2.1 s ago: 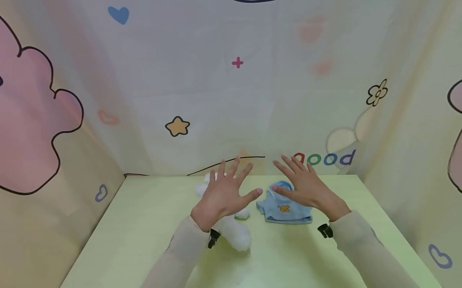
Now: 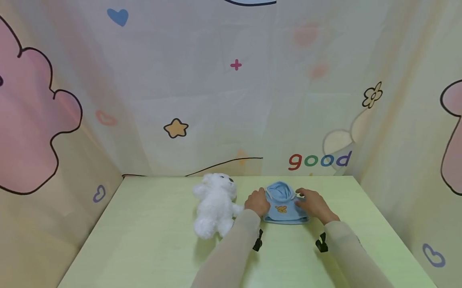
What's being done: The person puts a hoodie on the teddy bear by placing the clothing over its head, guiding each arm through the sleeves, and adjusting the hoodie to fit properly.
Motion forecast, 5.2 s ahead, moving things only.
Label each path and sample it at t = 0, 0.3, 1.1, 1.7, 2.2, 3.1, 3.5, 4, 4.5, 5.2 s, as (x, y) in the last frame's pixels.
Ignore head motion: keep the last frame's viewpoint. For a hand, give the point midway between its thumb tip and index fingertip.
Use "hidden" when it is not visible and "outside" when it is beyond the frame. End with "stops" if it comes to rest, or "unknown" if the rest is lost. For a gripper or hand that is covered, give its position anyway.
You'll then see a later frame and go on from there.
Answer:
white teddy bear: (216, 210) (216, 210) (216, 210) (216, 210) (216, 210) (216, 210) (216, 210) (216, 210) (216, 210) (214, 219)
small light blue hoodie: (283, 205) (283, 204) (283, 206) (283, 197) (276, 184) (249, 169) (234, 182) (228, 191) (225, 194) (217, 194)
left hand: (266, 193) (267, 196) (268, 199) (266, 186) (259, 174) (232, 157) (221, 167) (216, 176) (212, 180) (203, 185)
right hand: (294, 194) (293, 197) (294, 198) (296, 185) (293, 174) (269, 163) (254, 174) (248, 184) (244, 189) (237, 193)

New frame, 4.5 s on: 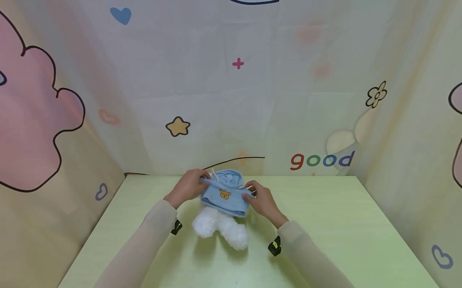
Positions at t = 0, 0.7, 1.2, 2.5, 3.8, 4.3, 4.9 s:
white teddy bear: (218, 218) (215, 218) (223, 219) (243, 223) (246, 217) stops
small light blue hoodie: (226, 194) (218, 193) (225, 192) (244, 198) (241, 197) (240, 193) (243, 179)
left hand: (214, 179) (204, 184) (209, 187) (234, 203) (231, 203) (231, 196) (236, 177)
right hand: (245, 188) (238, 192) (245, 190) (262, 189) (255, 202) (254, 196) (258, 174)

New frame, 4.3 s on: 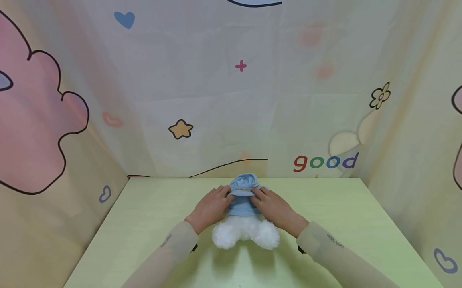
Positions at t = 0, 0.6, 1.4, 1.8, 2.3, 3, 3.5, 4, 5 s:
white teddy bear: (245, 223) (245, 223) (245, 223) (245, 223) (245, 223) (245, 223) (245, 223) (254, 218) (249, 219)
small light blue hoodie: (243, 195) (246, 181) (250, 160) (251, 162) (250, 169) (250, 175) (250, 176) (250, 177) (249, 180)
left hand: (234, 198) (239, 179) (243, 162) (243, 165) (243, 171) (242, 179) (245, 179) (247, 184) (243, 185)
right hand: (257, 198) (261, 176) (263, 160) (262, 164) (261, 172) (261, 180) (262, 180) (262, 188) (259, 185)

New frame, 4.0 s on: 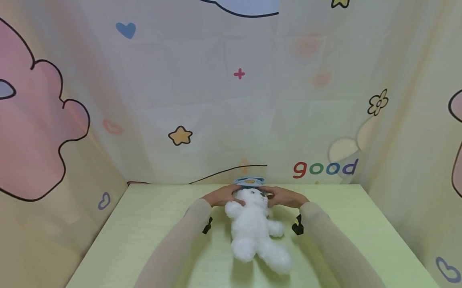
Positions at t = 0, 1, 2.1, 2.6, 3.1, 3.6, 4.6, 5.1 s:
small light blue hoodie: (250, 182) (249, 185) (244, 189) stops
left hand: (246, 190) (242, 191) (240, 198) (236, 199) stops
right hand: (262, 194) (258, 191) (251, 199) (253, 198) stops

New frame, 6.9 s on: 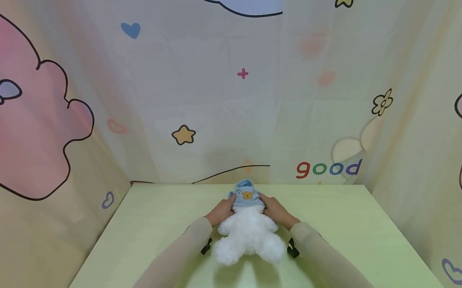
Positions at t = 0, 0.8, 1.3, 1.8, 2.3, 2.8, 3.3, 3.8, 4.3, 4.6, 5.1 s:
small light blue hoodie: (247, 194) (246, 195) (244, 194) (246, 194) (246, 197) (248, 198) (248, 200) (249, 202) (251, 209) (249, 205) (248, 207)
left hand: (238, 199) (232, 204) (237, 203) (237, 204) (240, 202) (240, 202) (242, 206) (245, 214) (244, 215) (243, 213) (240, 216)
right hand: (260, 197) (263, 203) (258, 202) (259, 204) (257, 202) (260, 202) (259, 207) (259, 213) (261, 218) (259, 213) (261, 213)

